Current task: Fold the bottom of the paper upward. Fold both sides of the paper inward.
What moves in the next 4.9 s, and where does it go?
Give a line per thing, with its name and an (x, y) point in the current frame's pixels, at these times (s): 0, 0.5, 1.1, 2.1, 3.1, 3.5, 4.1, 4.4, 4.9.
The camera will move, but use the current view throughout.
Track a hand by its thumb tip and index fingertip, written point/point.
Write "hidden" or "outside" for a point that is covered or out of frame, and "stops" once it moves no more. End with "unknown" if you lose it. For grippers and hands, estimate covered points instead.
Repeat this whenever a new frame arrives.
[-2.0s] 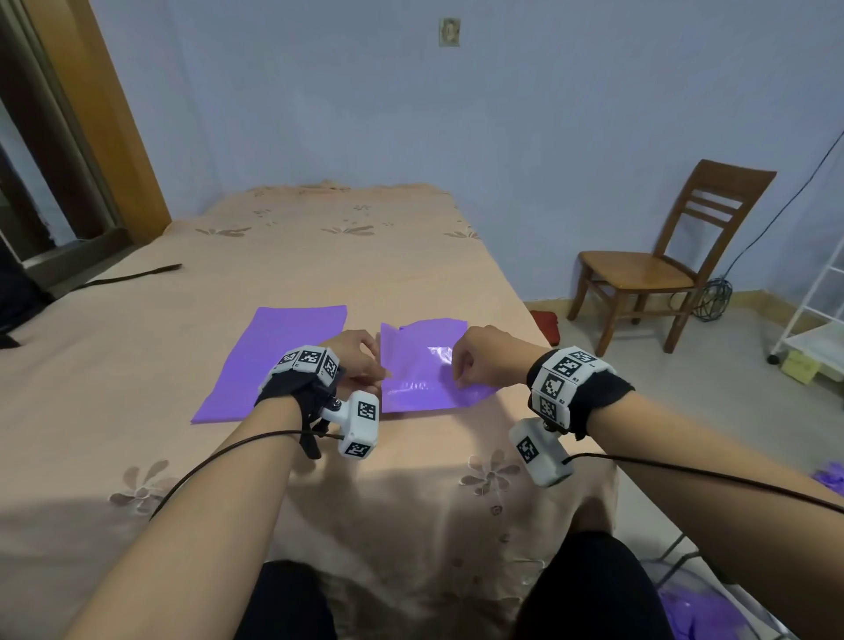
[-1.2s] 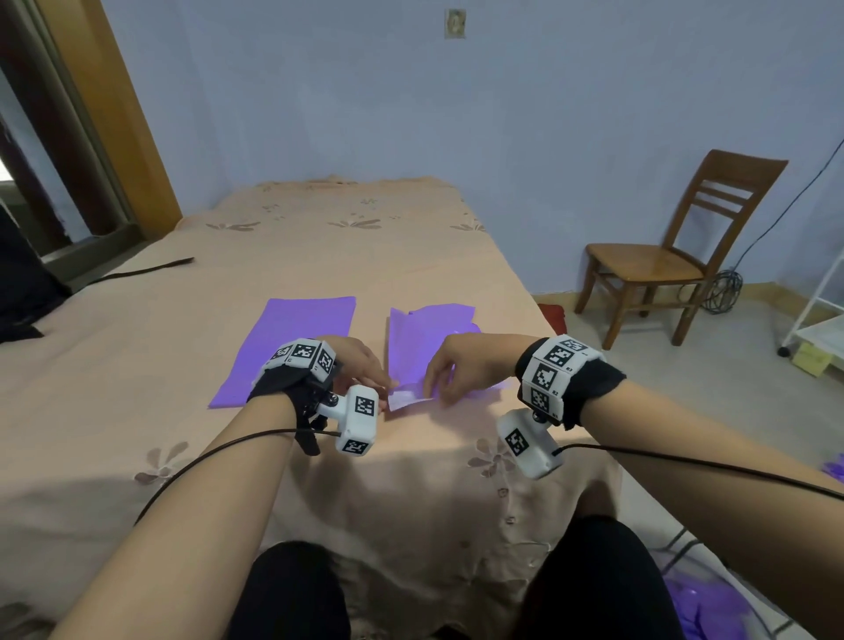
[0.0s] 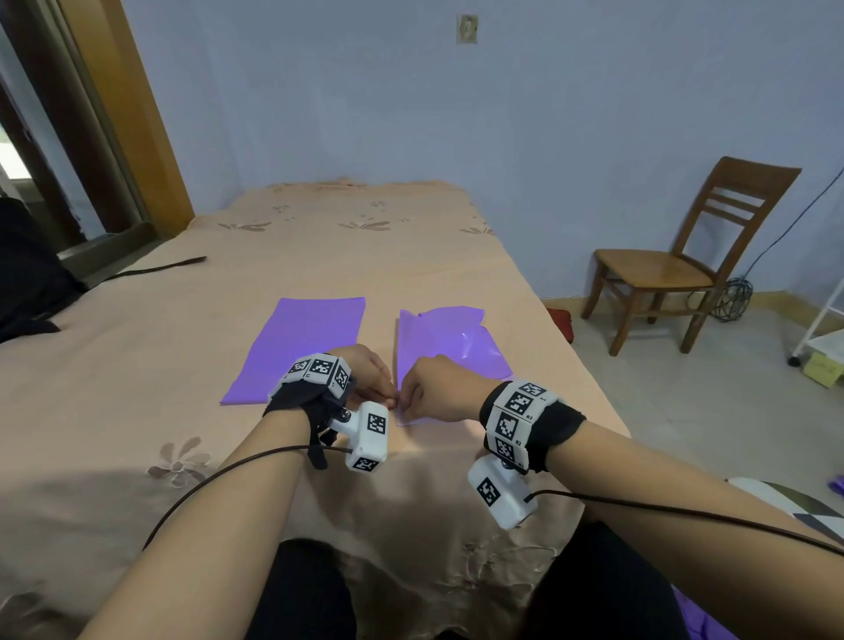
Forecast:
filled purple plastic mailer bag: (448, 346) (448, 349) (448, 350) (449, 356) stops
left hand: (394, 406)/(390, 389) (385, 410)/(387, 395) (381, 407)/(387, 402) (399, 410)/(389, 403) (400, 412)/(389, 405) (396, 412)/(386, 406) (396, 410)/(386, 403) (398, 410)/(387, 402) (394, 396)/(388, 383)
right hand: (405, 416)/(403, 411) (409, 411)/(398, 413) (406, 407)/(402, 412) (528, 378)/(539, 381) (611, 286)/(604, 288) (634, 275)/(624, 273) (587, 339)/(592, 338) (554, 334)/(552, 342) (529, 383)/(503, 376)

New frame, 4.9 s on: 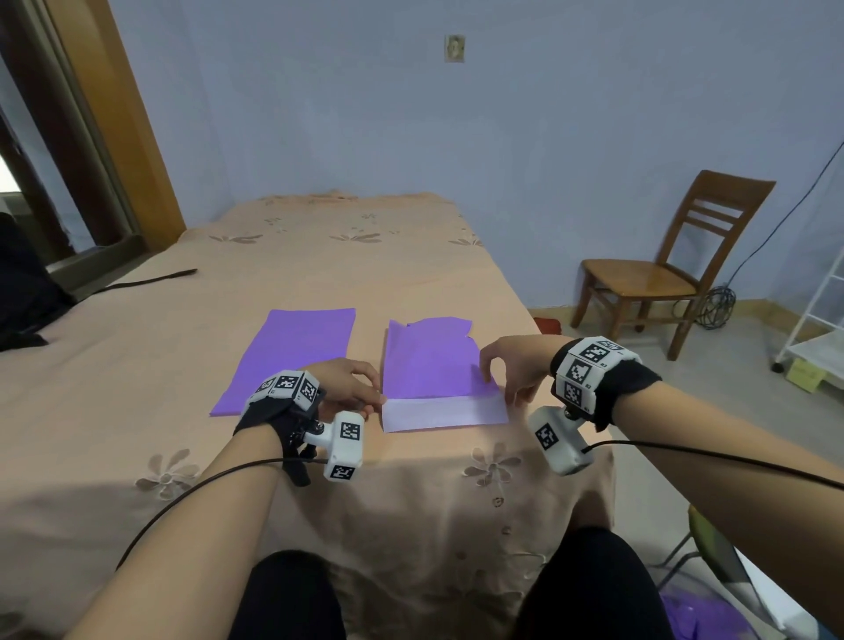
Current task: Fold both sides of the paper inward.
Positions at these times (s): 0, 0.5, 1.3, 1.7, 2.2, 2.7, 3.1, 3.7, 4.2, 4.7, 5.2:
left hand: (383, 406)/(376, 392) (371, 412)/(387, 400) (372, 415)/(386, 405) (367, 414)/(381, 405) (376, 403)/(378, 402) (381, 397)/(377, 395) (384, 393)/(373, 402) (384, 388)/(374, 392) (381, 393)/(370, 400) stops
right hand: (515, 391)/(489, 384) (514, 397)/(490, 392) (501, 398)/(473, 397) (502, 398)/(480, 397) (488, 401)/(471, 386) (486, 382)/(485, 390) (484, 378)/(487, 383) (490, 384)/(494, 383) (490, 385)/(493, 378) (481, 372)/(493, 387) (481, 381)/(488, 382)

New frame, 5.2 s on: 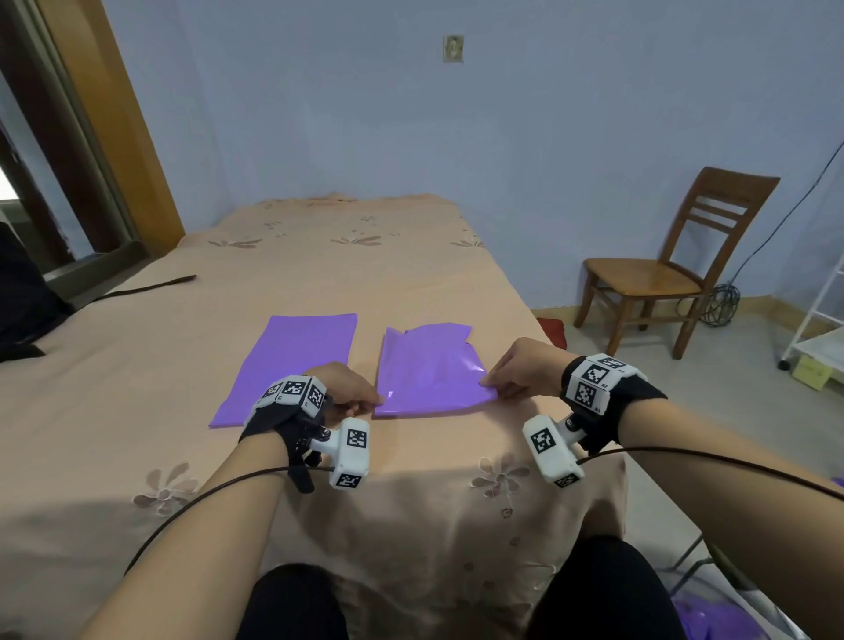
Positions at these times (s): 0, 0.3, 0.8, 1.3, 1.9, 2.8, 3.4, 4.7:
filled purple plastic mailer bag: (431, 372) (429, 370) (429, 371) (433, 369) (438, 365) (433, 355) stops
left hand: (383, 404)/(372, 409) (382, 410)/(367, 411) (373, 402)/(363, 402) (386, 403)/(366, 410) (399, 395)/(375, 400) (376, 407)/(372, 402) (394, 375)/(385, 385) (394, 378)/(396, 381)
right hand: (487, 388)/(494, 388) (489, 394)/(490, 388) (487, 393)/(491, 386) (495, 391)/(497, 390) (475, 347)/(471, 351) (402, 391)/(406, 397) (406, 379)/(415, 389) (410, 377)/(426, 389)

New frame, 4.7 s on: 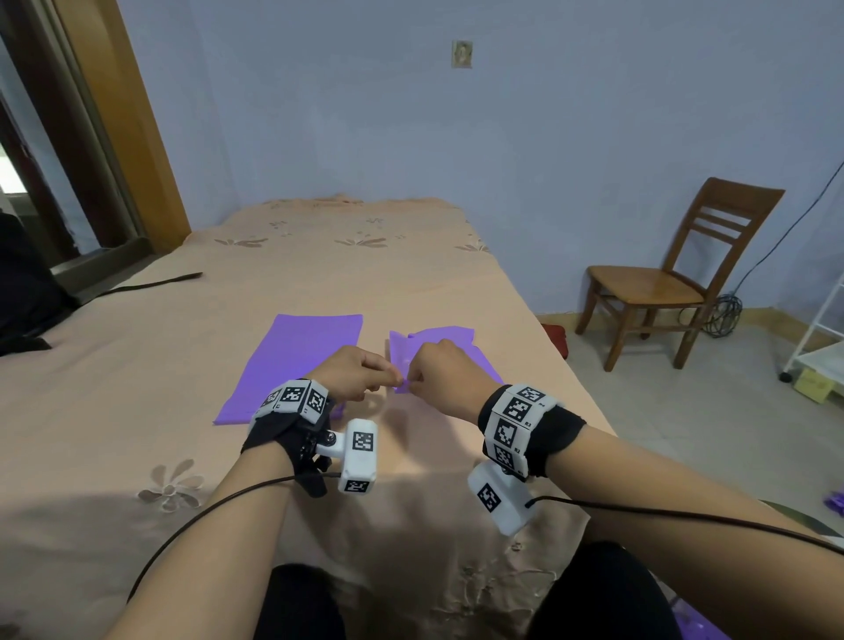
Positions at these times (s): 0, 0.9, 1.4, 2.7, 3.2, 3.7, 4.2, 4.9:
filled purple plastic mailer bag: (439, 354) (429, 359) (430, 359) (434, 359) (437, 325) (440, 326) (434, 330) (437, 377)
left hand: (400, 380)/(402, 382) (404, 377)/(404, 374) (399, 372)/(398, 368) (382, 364)/(378, 362) (376, 306)/(379, 301) (366, 259)/(365, 256) (354, 261)/(355, 258) (379, 322)/(382, 321)
right hand: (416, 379)/(433, 391) (450, 380)/(457, 389) (476, 382)/(479, 380) (498, 362)/(489, 361) (496, 302)/(489, 299) (507, 244)/(497, 246) (509, 252)/(501, 254) (484, 311)/(474, 318)

